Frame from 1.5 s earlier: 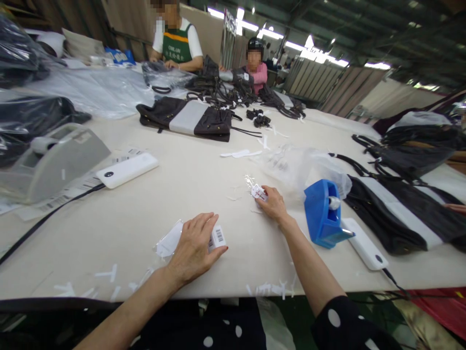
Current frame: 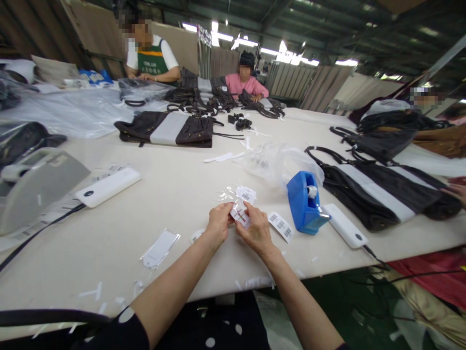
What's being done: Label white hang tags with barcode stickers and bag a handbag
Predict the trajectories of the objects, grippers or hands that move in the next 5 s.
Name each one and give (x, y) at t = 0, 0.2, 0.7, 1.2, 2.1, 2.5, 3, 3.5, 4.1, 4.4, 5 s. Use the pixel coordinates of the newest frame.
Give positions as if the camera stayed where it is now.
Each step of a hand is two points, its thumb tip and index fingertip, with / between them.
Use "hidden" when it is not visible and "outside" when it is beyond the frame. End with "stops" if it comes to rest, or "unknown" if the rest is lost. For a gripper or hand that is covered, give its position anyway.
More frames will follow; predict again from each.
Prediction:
white hang tag in clear sleeve: (160, 248) (160, 248) (160, 248) (160, 248) (160, 248) (166, 247) (170, 245) (173, 242) (186, 242) (187, 242) (213, 226)
white hang tag with red mark: (240, 212) (240, 214) (236, 215) (243, 231) (243, 202) stops
left hand: (236, 204)/(235, 204) (239, 207)/(237, 209) (239, 212)/(239, 214) (248, 234)/(247, 237) (252, 224)/(248, 228) (151, 245)/(142, 233) (161, 251)/(155, 248) (165, 248)/(163, 252) (176, 250)/(171, 261) (181, 243)/(183, 247) (201, 222)/(200, 227)
right hand: (240, 221)/(244, 202) (238, 221)/(244, 203) (242, 225)/(245, 220) (244, 205)/(240, 205) (244, 168)/(247, 165) (218, 216)/(215, 211) (180, 254)/(171, 246) (176, 234)/(180, 235) (184, 240)/(188, 244) (189, 239)/(190, 243) (227, 221)/(228, 224)

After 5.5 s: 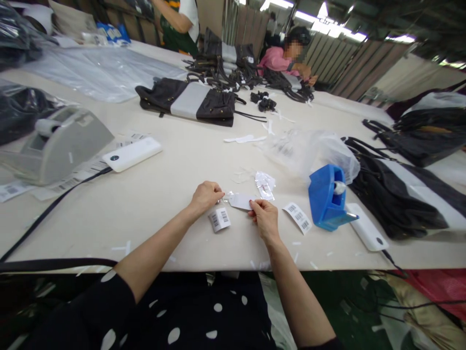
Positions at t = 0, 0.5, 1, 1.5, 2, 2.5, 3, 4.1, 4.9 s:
short curled barcode sticker strip: (220, 219) (220, 219) (221, 221) (228, 226) (228, 231) (227, 232) (230, 234) hidden (209, 232)
left hand: (223, 195)/(222, 197) (222, 193)/(225, 193) (224, 225)/(215, 219) (227, 239)/(230, 232) (231, 239)/(226, 239) (234, 236)/(231, 235) (232, 235)/(225, 235) (239, 253)/(235, 250) (178, 230)/(166, 237)
right hand: (251, 200)/(251, 204) (251, 203)/(251, 207) (233, 227)/(228, 219) (246, 231)/(238, 224) (234, 242)/(233, 225) (233, 237)/(230, 230) (244, 228)/(237, 226) (232, 262)/(246, 236) (235, 267)/(248, 236)

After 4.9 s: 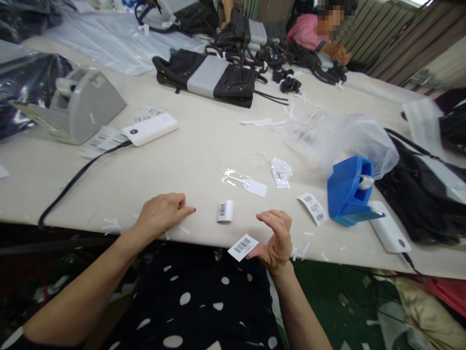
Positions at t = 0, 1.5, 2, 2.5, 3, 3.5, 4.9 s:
single barcode sticker: (243, 247) (241, 232) (237, 243) (233, 254) (237, 249) (237, 250) (263, 190)
left hand: (194, 206)/(182, 211) (191, 212)/(182, 219) (175, 201)/(179, 201) (243, 233)/(235, 244) (241, 238)/(231, 250) (245, 238)/(235, 245) (239, 191)/(246, 185)
right hand: (249, 246)/(265, 219) (245, 236)/(252, 217) (240, 252)/(250, 220) (240, 264)/(249, 220) (242, 258)/(252, 220) (242, 258)/(252, 219) (267, 194)/(269, 198)

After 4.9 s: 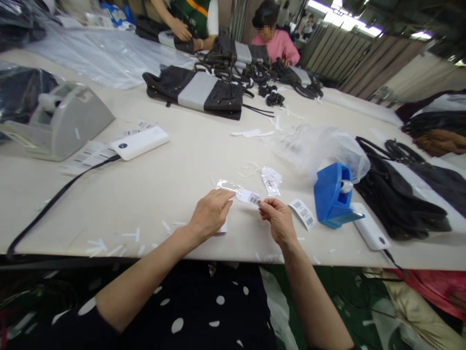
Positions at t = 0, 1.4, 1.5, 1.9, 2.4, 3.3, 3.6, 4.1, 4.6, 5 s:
white hang tag in clear sleeve: (246, 196) (246, 196) (247, 196) (249, 197) (246, 196) (237, 191) (236, 193) (245, 194) (260, 191) (272, 179)
single barcode sticker: (254, 199) (248, 198) (248, 197) (249, 199) (247, 197) (239, 191) (237, 193) (244, 195) (262, 191) (272, 181)
left hand: (231, 203)/(238, 196) (236, 196)/(246, 196) (237, 196)/(245, 198) (237, 196)/(245, 198) (234, 195)/(241, 183) (230, 193)/(229, 183) (230, 193)/(233, 185) (239, 197)/(242, 188) (248, 184)/(245, 185) (235, 210)/(234, 192)
right hand: (258, 203)/(261, 207) (252, 197)/(253, 200) (253, 197)/(255, 198) (252, 207)/(254, 197) (257, 205)/(259, 197) (245, 197)/(248, 192) (246, 196)/(244, 193) (255, 193)/(251, 192) (271, 187)/(272, 186) (256, 200)/(260, 189)

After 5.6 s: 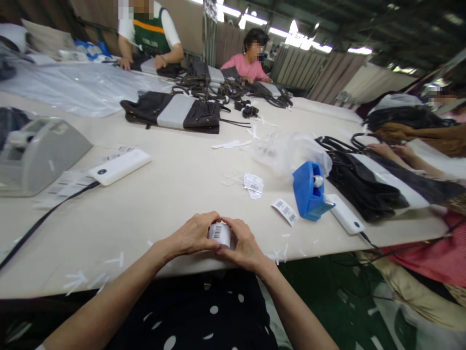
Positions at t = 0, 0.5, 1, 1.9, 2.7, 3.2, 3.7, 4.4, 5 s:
short curled barcode sticker strip: (221, 233) (238, 233) (239, 241) hidden hidden hidden hidden hidden hidden
long barcode sticker strip: (285, 211) (285, 211) (285, 211) (285, 212) (281, 217) (279, 207) (284, 205) (263, 229) (249, 226)
folded stack of barcode labels: hidden hidden hidden hidden hidden hidden hidden (240, 215) (236, 230)
left hand: (220, 245)/(221, 227) (236, 241)/(235, 227) (233, 239)/(235, 225) (266, 223)/(266, 216) (279, 207)/(281, 198) unknown
right hand: (220, 251)/(222, 220) (239, 244)/(238, 225) (236, 237)/(236, 231) (291, 207)/(293, 210) (289, 212)/(288, 209) (300, 208)/(296, 211) (303, 208)/(301, 208) (276, 224)/(275, 226) (255, 222)/(257, 222)

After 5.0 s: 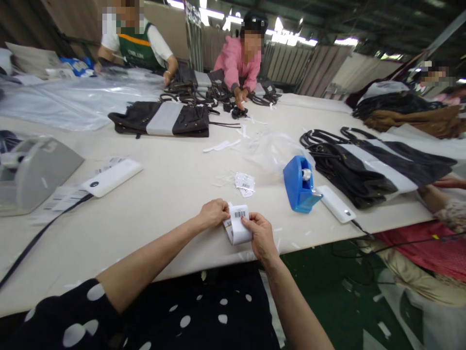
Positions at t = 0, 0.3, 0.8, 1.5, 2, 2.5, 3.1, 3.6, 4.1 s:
long barcode sticker strip: (240, 223) (239, 225) (238, 229) (236, 225) (233, 233) (231, 233) (230, 227) stops
folded stack of barcode labels: (228, 228) (229, 231) (230, 215) (230, 221) (220, 210) (223, 212) (225, 213) (224, 209) (221, 209)
left hand: (228, 214)/(227, 216) (226, 217)/(229, 216) (230, 209)/(226, 209) (228, 216)/(225, 215) (228, 222)/(233, 220) (228, 212)/(230, 215) (223, 214)/(223, 208) (222, 201)/(220, 206) (207, 188)/(208, 191)
right hand: (243, 218)/(246, 219) (240, 220)/(243, 218) (238, 225)/(241, 216) (236, 221)/(239, 215) (235, 221)/(235, 215) (232, 219)/(231, 213) (231, 216)/(231, 211) (245, 190)/(248, 186) (240, 191)/(244, 180)

